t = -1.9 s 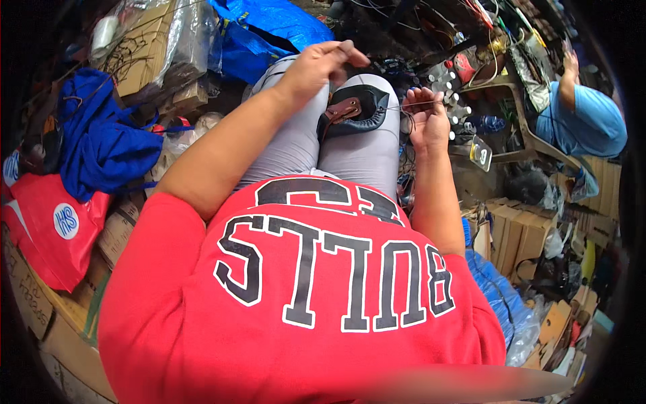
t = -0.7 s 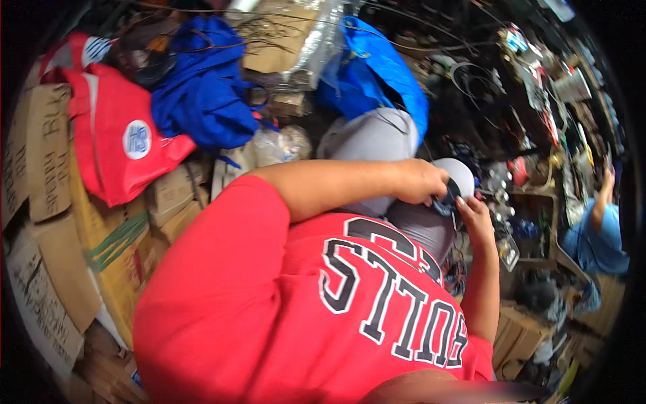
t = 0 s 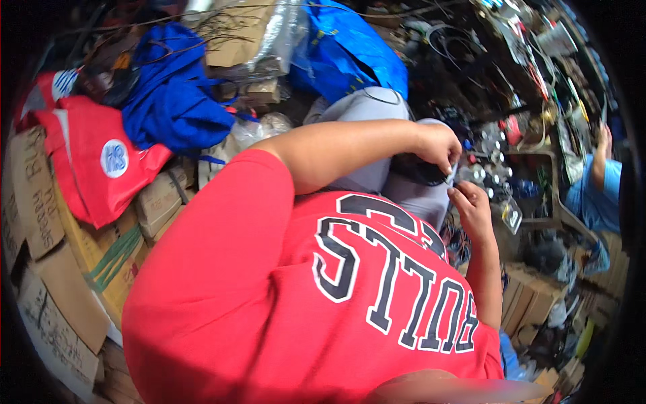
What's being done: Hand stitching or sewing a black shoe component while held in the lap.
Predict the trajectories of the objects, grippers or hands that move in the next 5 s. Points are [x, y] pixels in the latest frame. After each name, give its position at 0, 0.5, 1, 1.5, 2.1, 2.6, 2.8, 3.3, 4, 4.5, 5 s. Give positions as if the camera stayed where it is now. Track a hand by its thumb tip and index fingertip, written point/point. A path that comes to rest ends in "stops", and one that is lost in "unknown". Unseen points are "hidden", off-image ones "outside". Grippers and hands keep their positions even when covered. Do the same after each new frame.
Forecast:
black stitching cord: [386, 98] [449, 175] [448, 171] [446, 170] [444, 165] [435, 156] [433, 157] [434, 157] [437, 164] [438, 164] [441, 169]
left hand: [445, 175]/[446, 165] [440, 157]/[444, 157] [437, 158]/[445, 159] [435, 158]/[443, 159] [436, 158]/[442, 158] [413, 146]/[428, 145] [414, 148]/[422, 146] [409, 152]/[418, 150] [418, 150]/[428, 150] stops
right hand: [451, 190]/[457, 200] [463, 193]/[461, 176] [455, 182]/[451, 171] [451, 175]/[446, 167] [446, 173]/[442, 165] [442, 187]/[442, 170] [442, 187]/[442, 169] [446, 186]/[443, 168] [456, 184]/[444, 166] [453, 182]/[444, 168] [447, 177]/[442, 165]

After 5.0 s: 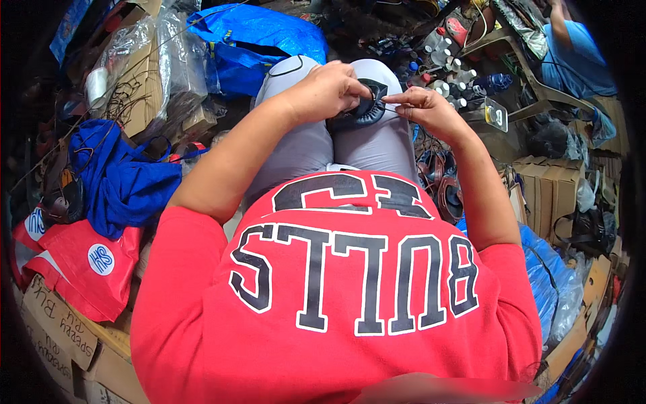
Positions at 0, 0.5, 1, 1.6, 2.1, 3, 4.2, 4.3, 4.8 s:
black stitching cord: [386, 107] [380, 102] [388, 101] [395, 103] [392, 98] [351, 98] [397, 103] [396, 103] [395, 109]
left hand: [353, 102]/[365, 96] [374, 104]/[378, 97] [356, 101]/[355, 100] [364, 99]/[367, 97] [267, 81]/[266, 84] [62, 113]/[59, 111] [376, 96]/[377, 85] [376, 97]/[376, 88] [378, 101]/[386, 95]
right hand: [397, 112]/[386, 103] [388, 104]/[385, 98] [395, 110]/[396, 106] [407, 96]/[408, 91] [443, 84]/[440, 84] [542, 194]/[545, 190] [404, 90]/[401, 83] [403, 93]/[399, 87] [401, 111]/[398, 104]

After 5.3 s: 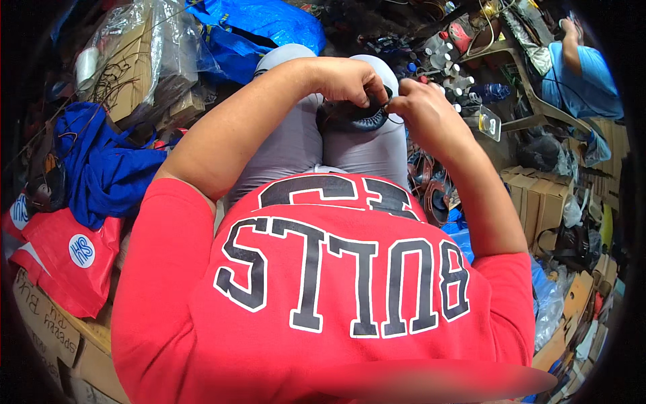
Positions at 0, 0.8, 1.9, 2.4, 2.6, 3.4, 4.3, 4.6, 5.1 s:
black and brown leather shoe upper: [358, 114] [353, 101] [361, 97] [360, 107] [353, 106] stops
black stitching cord: [392, 118] [369, 102] [386, 92] [386, 97] [382, 103] [389, 113] [388, 109] [384, 105] [381, 106]
left hand: [365, 108]/[381, 106] [302, 94]/[299, 84] [334, 122]/[341, 103] [347, 114]/[351, 101] [363, 90]/[369, 79] [371, 98]/[378, 96] [369, 100]/[381, 97] stops
right hand: [405, 110]/[394, 107] [391, 114]/[393, 111] [388, 84]/[389, 74] [380, 99]/[387, 102] [380, 102]/[390, 112] [404, 123]/[398, 111] [399, 111]/[390, 103] [393, 111]/[385, 103] [387, 110]/[384, 104]

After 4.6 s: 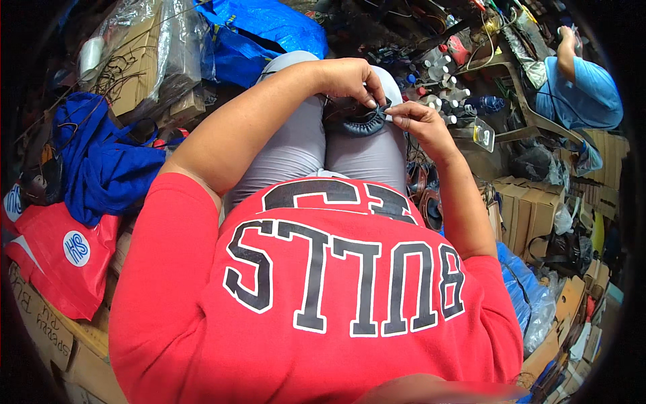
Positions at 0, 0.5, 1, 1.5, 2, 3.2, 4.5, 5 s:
black stitching cord: [388, 115] [384, 115] [352, 100] [369, 112] [380, 115] [380, 115] [386, 123] [402, 125]
left hand: [370, 109]/[382, 107] [371, 110]/[380, 106] [277, 63]/[279, 59] [336, 110]/[350, 103] [352, 109]/[363, 103] [373, 115]/[374, 110] [353, 115]/[353, 110] [337, 51]/[334, 62]
right hand: [396, 121]/[388, 113] [391, 120]/[387, 114] [394, 127]/[387, 117] [394, 139]/[386, 121] [400, 125]/[387, 118] [385, 118]/[388, 117] [400, 118]/[391, 113] [469, 67]/[452, 63]

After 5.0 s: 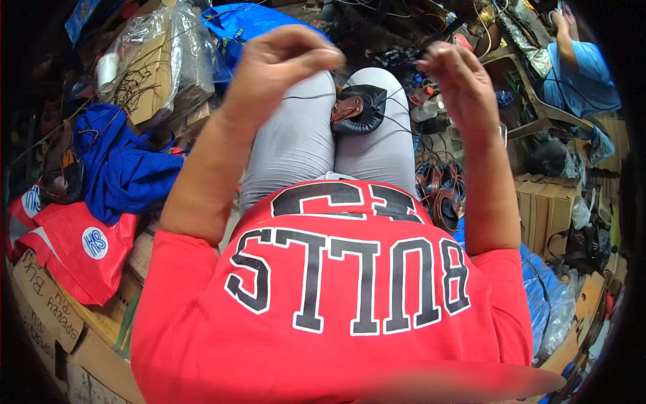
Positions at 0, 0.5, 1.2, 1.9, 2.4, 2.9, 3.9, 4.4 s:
black stitching cord: [396, 116] [376, 100] [371, 102] [394, 111] [391, 110] [392, 117] [394, 123] [375, 108]
left hand: [324, 52]/[324, 62] [99, 67]/[95, 61] [278, 94]/[272, 100] [376, 98]/[379, 86] [380, 102]/[382, 101] [375, 109]/[386, 105] [369, 111]/[386, 107] [315, 118]/[316, 105]
right hand: [457, 53]/[441, 52] [525, 166]/[524, 158] [429, 109]/[432, 119] [400, 98]/[396, 92] [393, 114]/[393, 107] [401, 116]/[396, 109] [395, 108]/[385, 105] [395, 125]/[397, 120]

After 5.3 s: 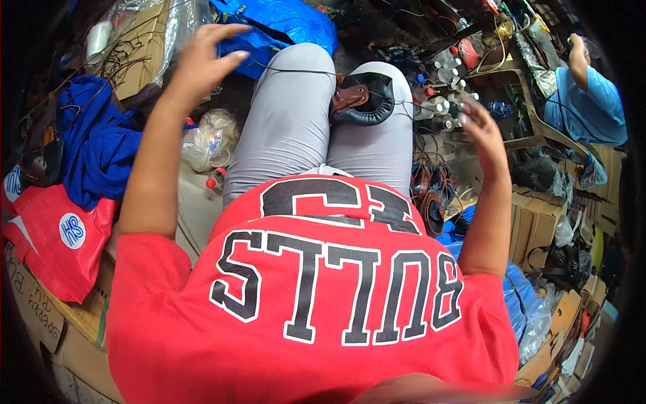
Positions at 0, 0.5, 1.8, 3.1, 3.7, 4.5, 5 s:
black and brown leather shoe upper: [362, 99] [373, 113] [363, 114] stops
black stitching cord: [338, 78] [398, 122] [396, 116] [394, 112] [387, 114] stops
left hand: [244, 53]/[250, 30] [352, 134]/[361, 118] [382, 104]/[386, 102] [376, 109]/[387, 107] [370, 106]/[382, 103] [356, 105]/[366, 100] [357, 109]/[366, 105]
right hand: [459, 115]/[460, 96] [388, 113]/[398, 123] [412, 131]/[405, 117] [408, 121]/[396, 112] [394, 121]/[389, 110] [403, 125]/[390, 116] [405, 125]/[391, 116]

